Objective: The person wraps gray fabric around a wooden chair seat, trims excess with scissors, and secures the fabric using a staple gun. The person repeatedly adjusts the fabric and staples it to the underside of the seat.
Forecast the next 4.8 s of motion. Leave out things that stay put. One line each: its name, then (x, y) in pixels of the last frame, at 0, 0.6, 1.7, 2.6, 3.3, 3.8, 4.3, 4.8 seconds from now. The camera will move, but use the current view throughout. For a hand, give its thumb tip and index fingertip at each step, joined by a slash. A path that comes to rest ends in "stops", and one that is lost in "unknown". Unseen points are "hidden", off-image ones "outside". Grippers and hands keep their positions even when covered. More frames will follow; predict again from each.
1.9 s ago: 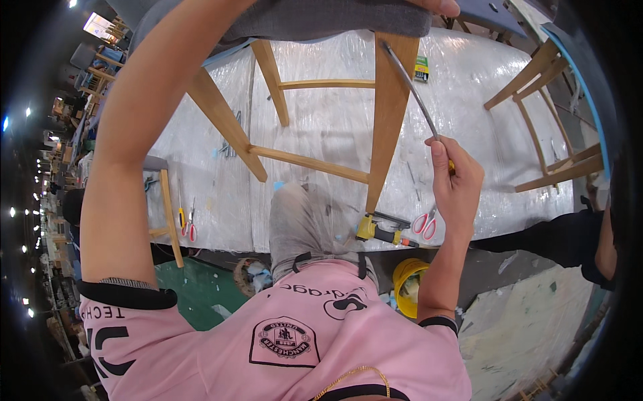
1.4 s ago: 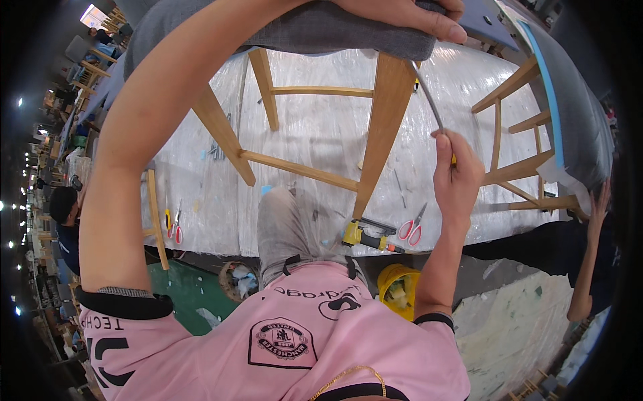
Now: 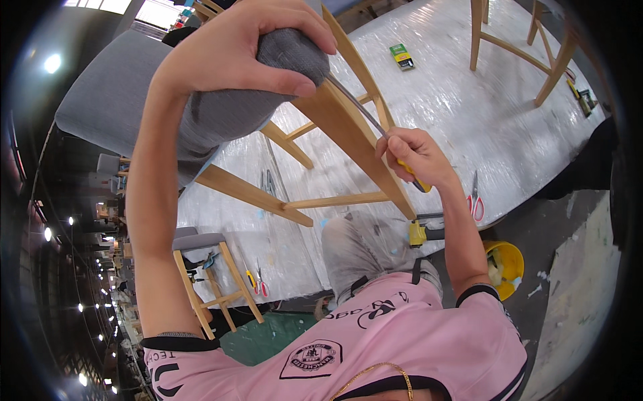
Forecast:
wooden chair with gray upholstery: (241, 110) (237, 110) (236, 49) (211, 56) (225, 71) (238, 67) (218, 132) (202, 121)
yellow-handled screwdriver: (400, 158) (392, 159) outside (221, 10) outside (405, 125) (361, 194) (371, 52)
left hand: (299, 89)/(318, 56) (310, 80)/(321, 47) (226, 5)/(227, 6) outside (211, 26)/(214, 21) (203, 51)/(202, 39) (74, 136)/(52, 167) (75, 147)/(47, 182)
right hand: (389, 138)/(382, 160) (383, 141)/(386, 164) outside outside outside (418, 72)/(402, 76) (393, 151)/(377, 165) (390, 23)/(378, 31)

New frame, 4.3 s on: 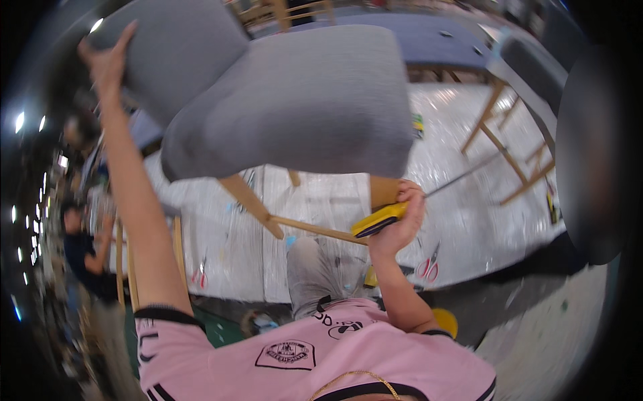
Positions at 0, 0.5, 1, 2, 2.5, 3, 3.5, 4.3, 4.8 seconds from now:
wooden chair with gray upholstery: (296, 115) (278, 95) (336, 91) (345, 95) (348, 87) (335, 75) (345, 92) (303, 95) (331, 110)
yellow-handled screwdriver: (392, 214) (419, 117) (365, 268) (357, 265) stops
left hand: (129, 28)/(81, 45) (129, 38)/(76, 51) outside (300, 86)/(298, 67) (291, 139)/(307, 117) (280, 111)/(293, 90) (287, 167)/(302, 154) (234, 146)/(237, 134) (304, 58)/(289, 44)
right hand: (414, 193)/(397, 200) (438, 102)/(425, 103) (365, 254)/(364, 255) (411, 261)/(410, 260) (387, 250)/(386, 246) (286, 138)/(271, 122) (362, 258)/(362, 256) (432, 328)/(434, 328) (430, 258)/(436, 254)

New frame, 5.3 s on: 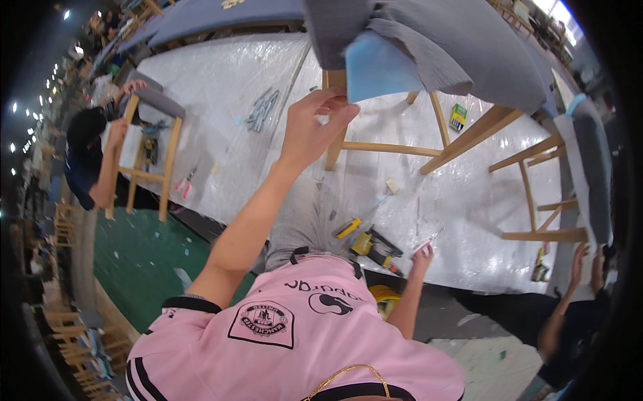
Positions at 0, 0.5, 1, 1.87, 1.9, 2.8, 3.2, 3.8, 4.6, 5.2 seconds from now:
wooden chair with gray upholstery: (422, 50) (431, 42) (431, 34) (439, 46) (439, 46) (426, 50) (436, 43) (420, 46) (422, 53) (438, 60)
red and white scissors: (424, 247) (358, 163) (361, 143) (416, 290) (419, 296) (420, 240) (408, 275) (401, 198) (380, 203) (355, 144)
left hand: (353, 108)/(344, 95) (354, 111)/(349, 112) (352, 122)/(348, 121) (361, 79)/(373, 109) (375, 50)/(387, 93) (360, 86)/(344, 101) (379, 102)/(410, 95) (341, 45)/(348, 59) (355, 64)/(346, 46) (379, 57)/(460, 61)
right hand: (417, 246)/(427, 244) (349, 163)/(352, 134) (353, 131)/(358, 114) (413, 275)/(417, 277) (417, 288)/(423, 290) (415, 231)/(420, 234) (406, 262)/(406, 265) (391, 199)/(404, 183) (371, 210)/(381, 188) (345, 141)/(361, 124)

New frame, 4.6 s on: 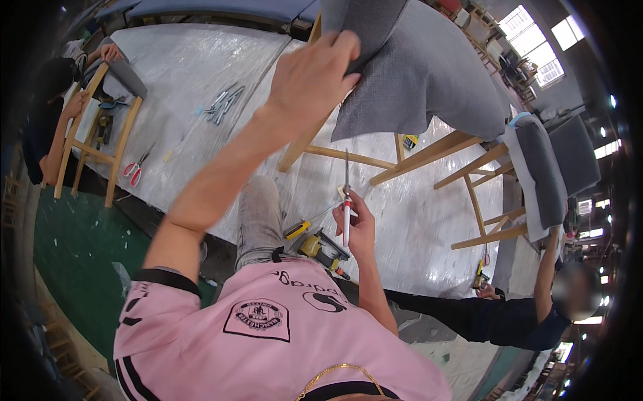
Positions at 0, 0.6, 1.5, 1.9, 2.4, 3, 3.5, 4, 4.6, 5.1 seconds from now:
wooden chair with gray upholstery: (417, 80) (427, 88) (433, 92) (433, 89) (433, 85) (439, 90) (434, 93) (438, 87) (417, 75) (414, 83)
red and white scissors: (347, 204) (341, 145) (353, 123) (353, 113) (352, 107) (363, 111) (358, 109) (356, 140) (359, 231) (337, 159)
left hand: (356, 76)/(352, 58) (379, 75)/(442, 92) (387, 77)/(443, 90) (385, 73)/(440, 87) (387, 73)/(442, 88) (391, 76)/(442, 90) (390, 76)/(437, 86) (417, 93)/(437, 80) (345, 101)/(328, 108) (330, 95)/(313, 97)
right hand: (335, 210)/(344, 191) (329, 142)/(342, 130) (337, 119)/(351, 116) (344, 106)/(339, 108) (348, 99)/(340, 106) (353, 109)/(359, 108) (351, 94)/(358, 106) (345, 134)/(348, 139) (352, 223)/(353, 226) (308, 158)/(320, 139)

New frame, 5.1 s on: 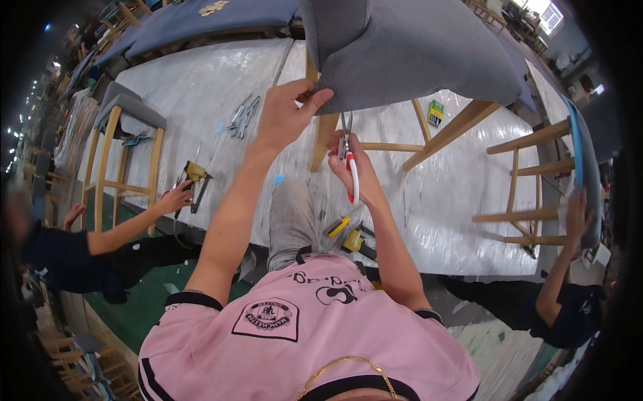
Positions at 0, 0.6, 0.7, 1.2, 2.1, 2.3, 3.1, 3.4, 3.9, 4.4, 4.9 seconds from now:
wooden chair with gray upholstery: (412, 60) (408, 51) (409, 52) (415, 57) (417, 52) (410, 53) (398, 55) (399, 54) (402, 54) (390, 26) (397, 28)
red and white scissors: (349, 157) (343, 145) (344, 147) (353, 136) (409, 278) (410, 251) (400, 240) stops
left hand: (331, 94)/(316, 99) (335, 102)/(324, 105) (336, 105)/(325, 107) (336, 108)/(329, 111) (363, 112)/(352, 104) (359, 102)/(349, 100) (355, 100)/(338, 113) (349, 102)/(338, 114) (372, 104)/(353, 96) (370, 100)/(359, 105) (382, 112)/(390, 118)
right hand: (326, 159)/(336, 137) (322, 141)/(330, 128) (322, 145)/(332, 134) (331, 128)/(340, 132) (407, 271)/(418, 268) (405, 253)/(421, 247) (386, 12)/(396, 4) (462, 6)/outside (376, 25)/(384, 8) (355, 87)/(335, 74) (362, 86)/(358, 84)

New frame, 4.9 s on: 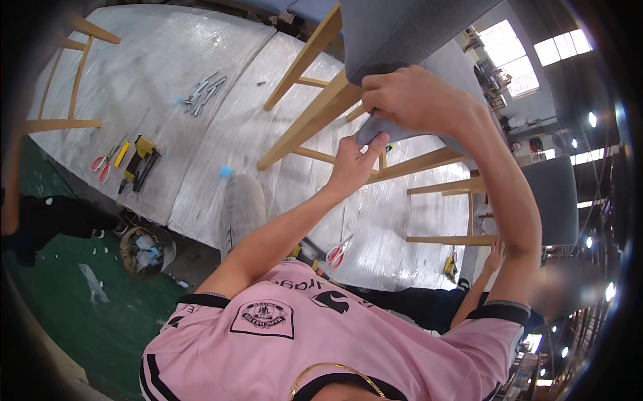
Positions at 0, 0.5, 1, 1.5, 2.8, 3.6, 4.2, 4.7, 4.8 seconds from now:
wooden chair with gray upholstery: (422, 70) (417, 83) (419, 76) (423, 97) (410, 102) (420, 96) (420, 91) (404, 88) (413, 90)
left hand: (386, 139)/(383, 144) (374, 137)/(384, 155) (384, 143)/(374, 138) (399, 162)/(378, 168) (361, 135)/(348, 136) (390, 162)/(377, 166) (362, 140)/(349, 148) (349, 131)/(334, 138) (351, 129)/(335, 136)
right hand: (384, 112)/(380, 108) (395, 127)/(387, 123) (395, 127)/(386, 121) (420, 103)/(405, 98) (435, 45)/(425, 41) (405, 84)/(424, 65) (401, 89)/(425, 62) (440, 53)/(436, 45) (479, 89)/(477, 85)

